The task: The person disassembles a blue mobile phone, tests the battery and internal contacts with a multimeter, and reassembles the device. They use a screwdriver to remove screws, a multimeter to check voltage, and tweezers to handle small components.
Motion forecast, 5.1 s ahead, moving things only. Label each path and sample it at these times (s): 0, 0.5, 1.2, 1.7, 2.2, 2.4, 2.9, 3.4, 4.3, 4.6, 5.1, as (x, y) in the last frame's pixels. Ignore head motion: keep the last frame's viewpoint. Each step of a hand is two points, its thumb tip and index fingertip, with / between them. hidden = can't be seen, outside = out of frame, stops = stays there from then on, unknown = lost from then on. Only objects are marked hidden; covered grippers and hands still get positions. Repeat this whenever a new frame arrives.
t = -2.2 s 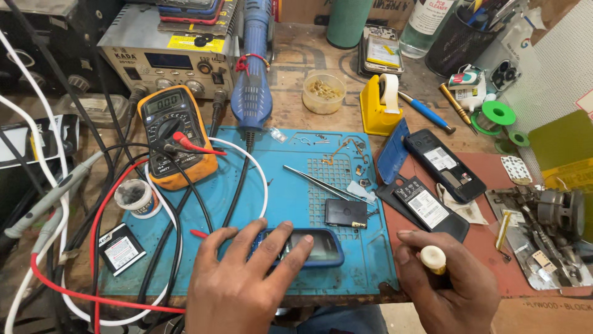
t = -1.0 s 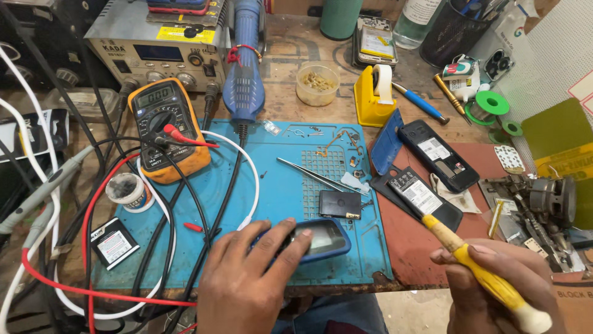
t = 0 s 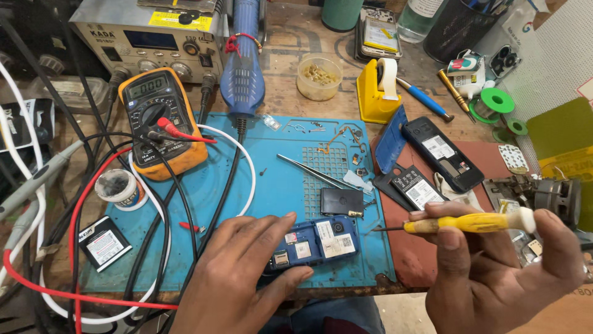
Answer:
blue keypad mobile phone: (308, 245) (263, 229) (301, 270) (312, 266) (310, 265) (310, 265) (310, 264) (308, 252) (313, 242) (309, 248) (309, 247)
yellow screwdriver with white cap: (456, 224) (467, 224) (416, 233) (339, 217) (326, 229) (319, 222) (326, 212) (328, 206) (327, 193) (352, 197) (341, 244)
left hand: (304, 275)/(284, 214) (260, 263)/(219, 207) (297, 302)/(275, 241) (306, 301)/(244, 209) (308, 302)/(250, 206) (309, 300)/(253, 204) (310, 299)/(258, 203) (313, 277)/(284, 208) (330, 233)/(288, 206) (324, 254)/(291, 203) (318, 286)/(292, 217)
right hand: (452, 230)/(533, 220) (461, 230)/(542, 223) (409, 238)/(477, 209) (335, 234)/(369, 196) (314, 249)/(341, 203) (314, 249)/(335, 202) (319, 231)/(352, 177) (334, 215)/(345, 168) (316, 216)/(349, 153) (342, 222)/(395, 164) (333, 266)/(374, 219)

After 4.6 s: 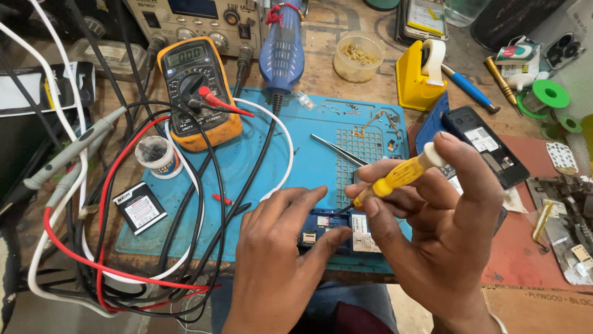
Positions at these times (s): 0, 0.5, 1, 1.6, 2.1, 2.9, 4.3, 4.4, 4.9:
blue keypad mobile phone: (335, 232) (335, 231) (338, 227) (343, 228) (344, 221) (343, 217) (346, 223) stops
yellow screwdriver with white cap: (389, 183) (374, 230) (349, 250) (357, 231) (364, 227) (396, 201) (326, 211) (328, 213) (317, 216)
left hand: (351, 239)/(320, 186) (341, 270)/(319, 200) (330, 258)/(322, 207) (345, 260)/(340, 239) (361, 236)/(330, 222) (358, 259)/(311, 185) (320, 250)/(312, 194) (317, 252)/(319, 205) (302, 246)/(306, 222)
right hand: (373, 208)/(442, 151) (361, 252)/(415, 207) (349, 249)/(372, 235) (350, 269)/(388, 211) (364, 258)/(405, 210) (376, 222)/(449, 166) (322, 234)/(358, 188) (339, 230)/(359, 186) (302, 236)/(332, 188)

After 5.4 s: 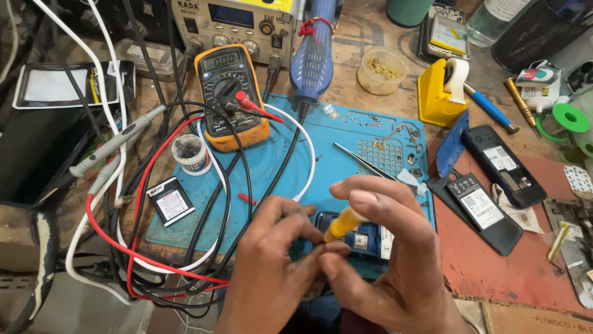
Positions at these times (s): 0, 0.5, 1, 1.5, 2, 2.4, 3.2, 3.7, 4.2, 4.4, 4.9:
blue keypad mobile phone: (364, 238) (365, 237) (363, 236) (363, 236) (359, 223) (366, 221) (368, 219) (363, 222) (371, 217) stops
yellow screwdriver with white cap: (341, 225) (352, 197) (356, 186) (358, 186) (356, 187) (353, 193) (350, 198) (363, 186) (478, 167) (515, 171) (473, 164)
left hand: (335, 244)/(306, 232) (344, 262)/(310, 227) (344, 258)/(298, 210) (334, 257)/(306, 201) (338, 239)/(327, 192) (333, 221)/(321, 213) (347, 212)/(317, 207) (345, 227)/(317, 197) (328, 214)/(321, 211) (328, 208)/(317, 206) (301, 229)/(300, 208)
right hand: (331, 254)/(366, 202) (349, 222)/(395, 168) (351, 207)/(394, 160) (350, 204)/(405, 162) (338, 208)/(397, 167) (327, 226)/(390, 169) (325, 225)/(385, 179) (346, 205)/(399, 155) (447, 187)/(528, 142) (503, 186)/(510, 157) (396, 246)/(395, 192)

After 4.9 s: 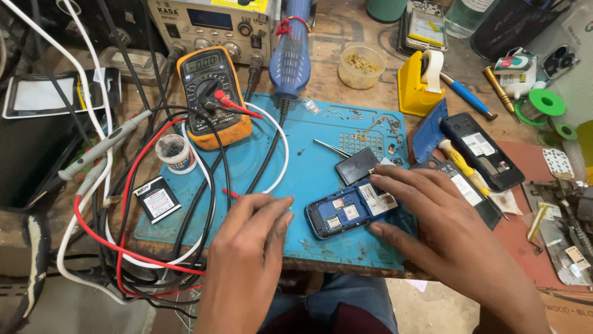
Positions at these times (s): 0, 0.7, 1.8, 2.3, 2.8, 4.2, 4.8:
blue keypad mobile phone: (353, 208) (402, 181) (393, 180) (379, 193) (354, 188) (328, 186) (284, 202)
left hand: (289, 222)/(288, 202) (298, 234)/(294, 218) (344, 200)/(339, 176) (389, 251)/(321, 185) (327, 192)/(317, 167) (302, 221)/(307, 182) (278, 248)/(273, 211)
right hand: (381, 234)/(378, 182) (412, 210)/(445, 156) (400, 211)/(444, 167) (385, 227)/(439, 172) (368, 213)/(403, 160) (433, 216)/(440, 165) (395, 230)/(415, 180)

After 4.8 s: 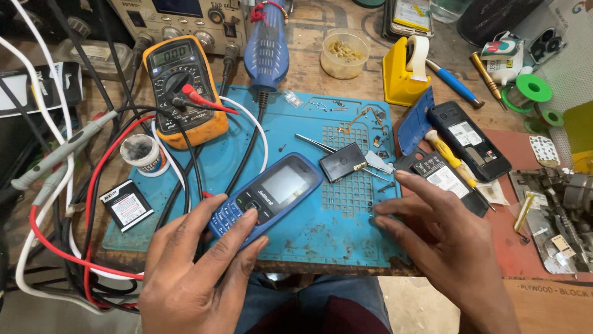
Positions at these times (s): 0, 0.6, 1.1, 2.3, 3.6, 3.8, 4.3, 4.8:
blue keypad mobile phone: (267, 200) (267, 193) (280, 198) (269, 182) (304, 193) (291, 183) (325, 191) (331, 197)
left hand: (262, 249)/(254, 211) (268, 240)/(253, 207) (281, 244)/(267, 210) (265, 221)/(241, 194) (283, 211)/(256, 166) (296, 192)/(267, 139) (342, 219)/(337, 169) (323, 230)/(344, 177)
right hand: (382, 224)/(402, 173) (369, 212)/(378, 170) (406, 238)/(415, 184) (406, 239)/(429, 187) (340, 221)/(338, 194) (318, 230)/(321, 202) (359, 205)/(361, 181) (354, 222)/(359, 195)

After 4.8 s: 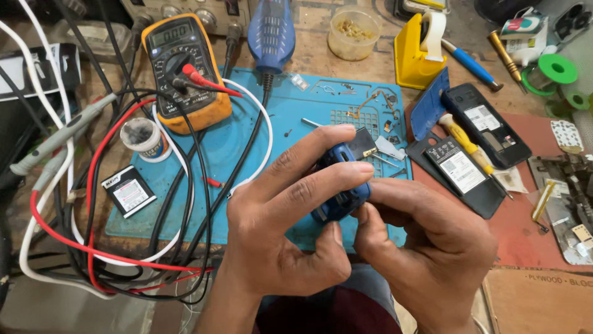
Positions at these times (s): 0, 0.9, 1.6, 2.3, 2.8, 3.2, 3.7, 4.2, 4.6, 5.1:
blue keypad mobile phone: (339, 184) (332, 196) (336, 187) (338, 200) (360, 217) (350, 219) (358, 224) (380, 255) (367, 271) (331, 199)
left hand: (331, 218)/(354, 162) (359, 224)/(335, 164) (345, 223)/(340, 137) (348, 235)/(350, 161) (353, 246)/(370, 178) (362, 253)/(345, 179) (378, 272)/(363, 188) (408, 275)/(388, 220) (409, 292)/(380, 211) (339, 199)/(246, 88)
right hand: (363, 210)/(368, 182) (347, 239)/(346, 187) (358, 214)/(366, 161) (371, 221)/(377, 169) (388, 242)/(385, 175) (369, 252)/(371, 194) (380, 260)/(385, 196) (408, 246)/(409, 227) (396, 258)/(400, 213) (366, 276)/(369, 184)

